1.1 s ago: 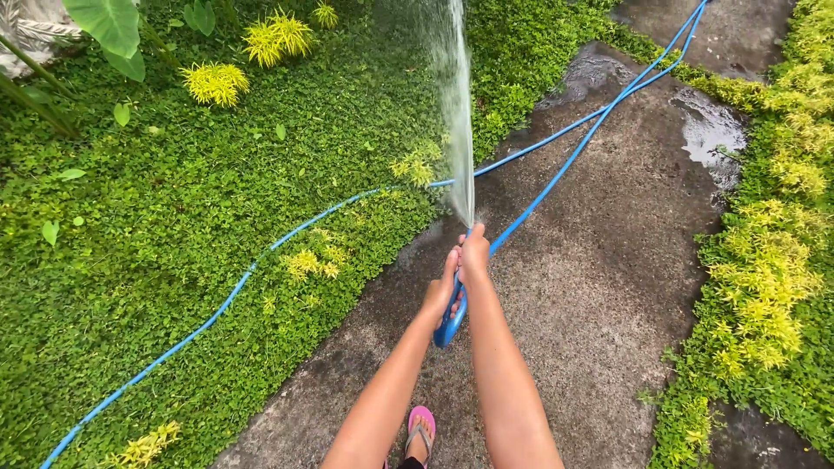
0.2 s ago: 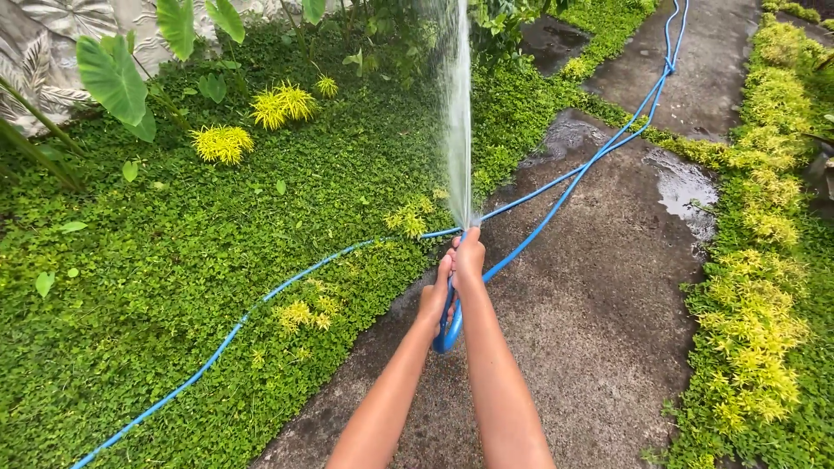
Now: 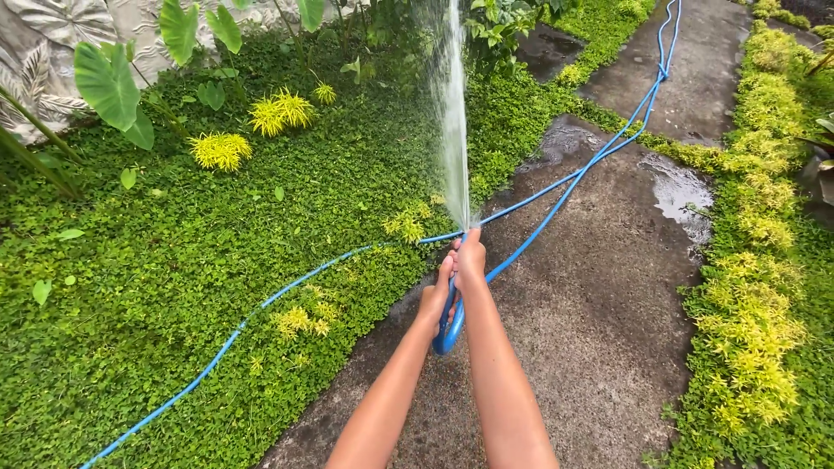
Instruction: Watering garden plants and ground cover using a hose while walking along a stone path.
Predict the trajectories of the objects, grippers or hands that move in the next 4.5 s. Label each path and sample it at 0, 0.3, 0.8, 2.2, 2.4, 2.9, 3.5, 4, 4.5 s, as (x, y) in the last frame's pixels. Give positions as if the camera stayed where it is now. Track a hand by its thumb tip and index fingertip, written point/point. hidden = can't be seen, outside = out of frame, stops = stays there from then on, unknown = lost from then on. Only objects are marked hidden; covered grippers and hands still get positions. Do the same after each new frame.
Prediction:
blue garden hose: (456, 318) (457, 320) (460, 314) (507, 342) (481, 346) (421, 348) (428, 388) outside outside
left hand: (452, 258)/(460, 300) (455, 262)/(462, 304) (461, 257)/(466, 296) (524, 302)/(518, 344) (497, 298)/(495, 339) (415, 287)/(430, 326) (432, 327)/(436, 369) (465, 420)/(472, 467) outside
right hand: (474, 229)/(453, 245) (475, 232)/(455, 249) (479, 226)/(460, 241) (540, 279)/(517, 288) (509, 271)/(488, 284) (429, 259)/(412, 279) (455, 304)/(436, 316) (483, 379)/(467, 388) (448, 426)/(431, 443)

